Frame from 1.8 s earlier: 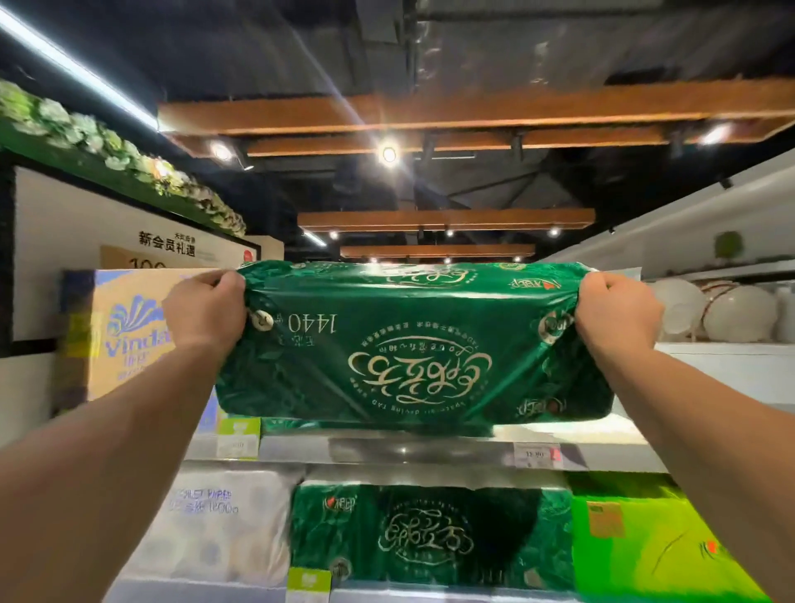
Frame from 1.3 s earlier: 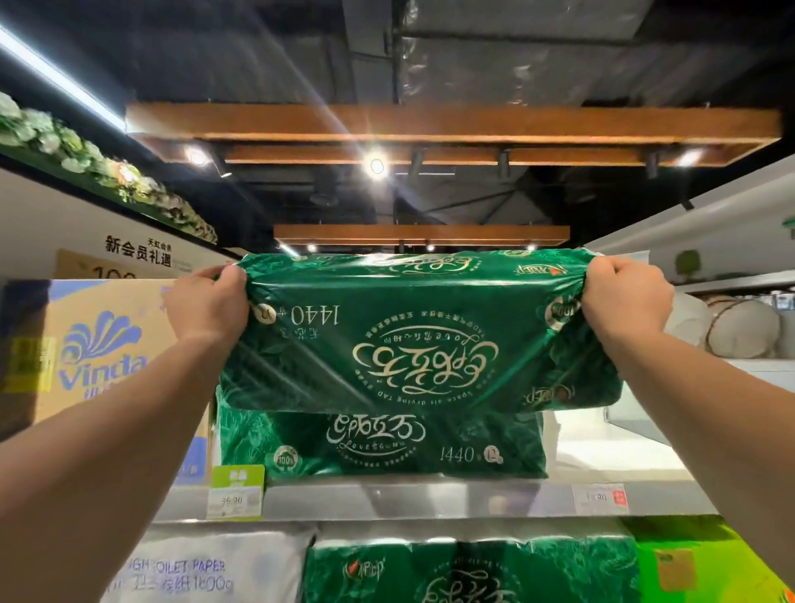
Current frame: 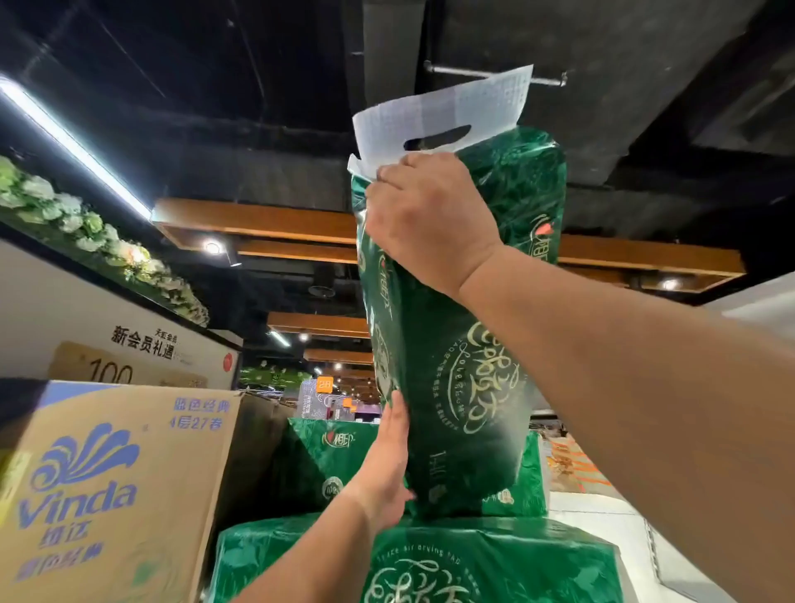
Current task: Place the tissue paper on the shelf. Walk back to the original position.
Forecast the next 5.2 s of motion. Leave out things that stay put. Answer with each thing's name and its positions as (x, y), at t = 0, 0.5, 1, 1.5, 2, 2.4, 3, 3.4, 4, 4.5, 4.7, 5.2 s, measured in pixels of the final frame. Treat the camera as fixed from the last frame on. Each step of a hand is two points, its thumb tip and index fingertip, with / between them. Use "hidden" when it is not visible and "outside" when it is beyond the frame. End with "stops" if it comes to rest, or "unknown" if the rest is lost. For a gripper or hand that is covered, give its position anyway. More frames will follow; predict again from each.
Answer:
dark green tissue paper pack: (460, 329) (396, 358) (390, 415) (404, 454) (411, 464) (415, 471) (423, 477) (436, 471) (380, 514) stops
left hand: (398, 389)/(409, 402) (358, 424)/(357, 402) (228, 381)/(242, 374) (235, 411)/(234, 417) (313, 438)/(296, 400) (309, 479)/(290, 426) (317, 496)/(306, 442) (313, 491)/(308, 444) (301, 532)/(295, 465) outside outside unknown
right hand: (398, 193)/(403, 217) (296, 347)/(300, 359) (271, 436)/(235, 402) (372, 435)/(395, 380) (514, 439)/(539, 406) (521, 470)/(549, 436) (545, 475)/(586, 460) (558, 478)/(595, 471) (469, 522)/(501, 475) outside unknown

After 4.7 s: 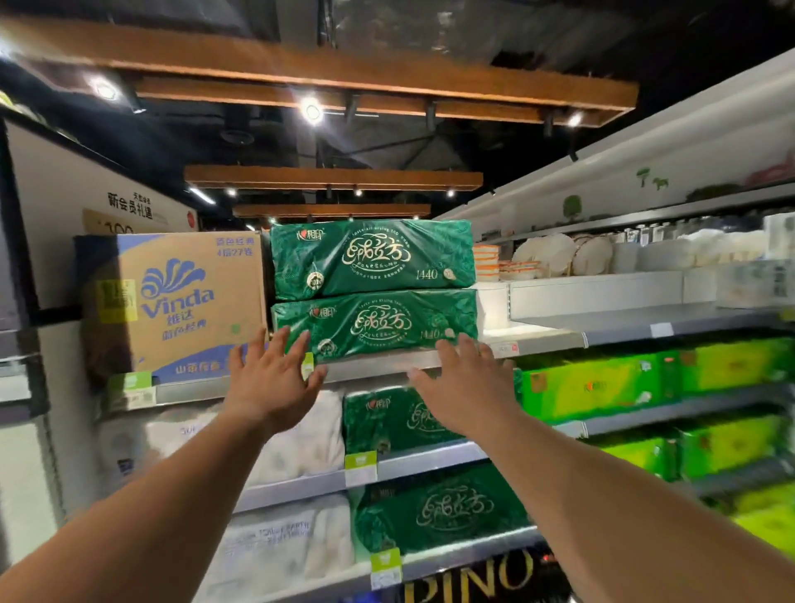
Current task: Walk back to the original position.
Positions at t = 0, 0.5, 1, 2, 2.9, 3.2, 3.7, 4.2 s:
left hand: (323, 362)/(306, 326) (589, 443)/(556, 388) outside outside outside outside outside outside
right hand: (414, 365)/(440, 336) (721, 473)/(763, 437) outside outside outside outside outside outside

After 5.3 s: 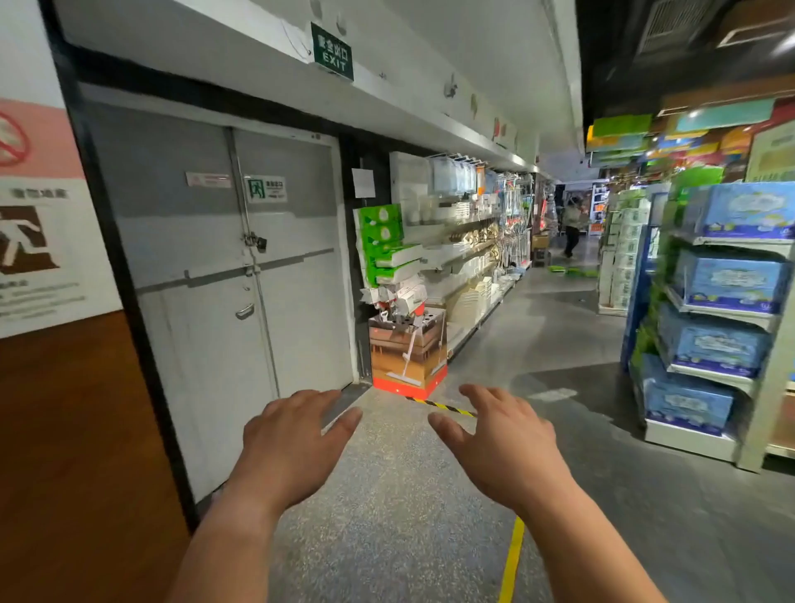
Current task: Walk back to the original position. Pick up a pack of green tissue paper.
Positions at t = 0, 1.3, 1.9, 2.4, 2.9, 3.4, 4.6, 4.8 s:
left hand: (356, 401)/(347, 384) (455, 258)/(445, 259) (442, 244)/(432, 248) (420, 242)/(410, 245) (400, 242)/(388, 247) (386, 246)/(378, 250) (382, 251)/(374, 259) (392, 243)/(388, 253)
right hand: (431, 407)/(456, 382) (477, 258)/(482, 256) (459, 245)/(462, 246) (440, 239)/(440, 239) (420, 239)/(420, 240) (410, 241)/(411, 242) stops

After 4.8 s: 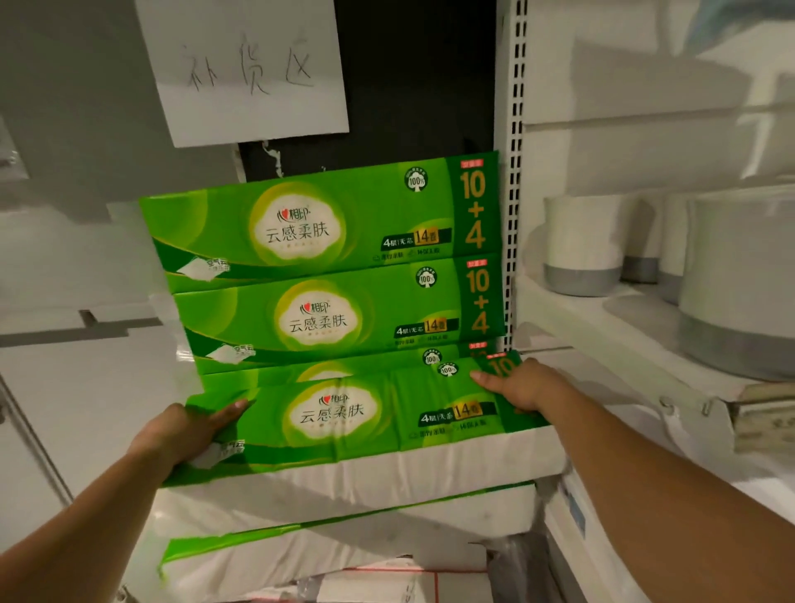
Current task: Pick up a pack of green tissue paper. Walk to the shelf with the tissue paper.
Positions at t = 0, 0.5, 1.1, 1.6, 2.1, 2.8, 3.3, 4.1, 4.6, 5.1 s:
long light green tissue paper pack: (360, 435) (136, 403) hidden hidden hidden hidden hidden hidden hidden hidden
left hand: (249, 396)/(203, 440) outside unknown
right hand: (469, 373)/(509, 391) (321, 331)/(405, 298) outside unknown

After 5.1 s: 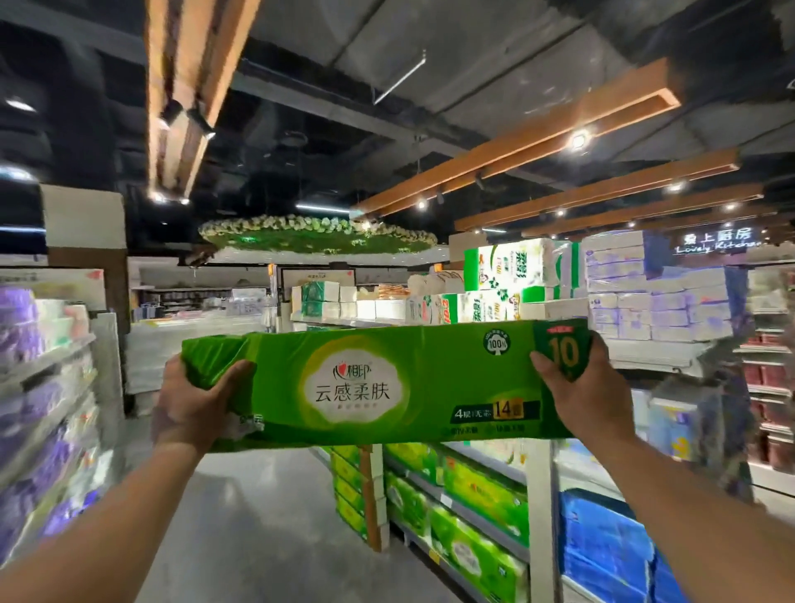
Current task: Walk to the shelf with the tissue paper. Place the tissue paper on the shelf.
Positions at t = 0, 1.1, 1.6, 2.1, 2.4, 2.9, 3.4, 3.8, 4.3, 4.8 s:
long light green tissue paper pack: (389, 384) (310, 320) (305, 313) (311, 308) (318, 304) (340, 304) (349, 307) (351, 307) (358, 309) (361, 309)
left hand: (251, 359)/(206, 361) (268, 311)/(250, 314) (272, 308)/(261, 310) (288, 304)/(279, 305) (297, 300)/(290, 300) (325, 299)/(323, 298) (334, 301)/(332, 302) (339, 310)/(342, 296) (349, 312)/(350, 299) (350, 311)/(354, 299)
right hand: (532, 350)/(570, 343) (351, 307)/(372, 304) (338, 304)/(351, 301) (332, 301)/(346, 301) (338, 298)/(350, 298) (348, 299)/(361, 298) (361, 304)/(367, 304) (360, 303)/(366, 292) (366, 312)/(371, 299) (369, 312)/(374, 299)

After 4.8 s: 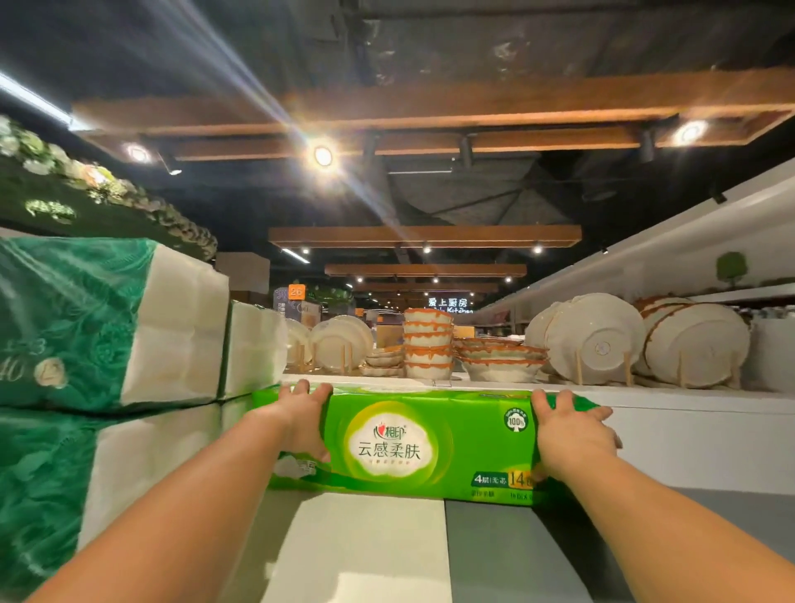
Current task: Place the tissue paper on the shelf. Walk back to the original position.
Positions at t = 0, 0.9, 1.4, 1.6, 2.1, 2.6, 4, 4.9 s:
long light green tissue paper pack: (416, 445) (389, 501) (389, 501) (389, 501) hidden hidden hidden hidden
left hand: (327, 461)/(325, 381) outside unknown
right hand: (538, 475)/(543, 393) outside unknown

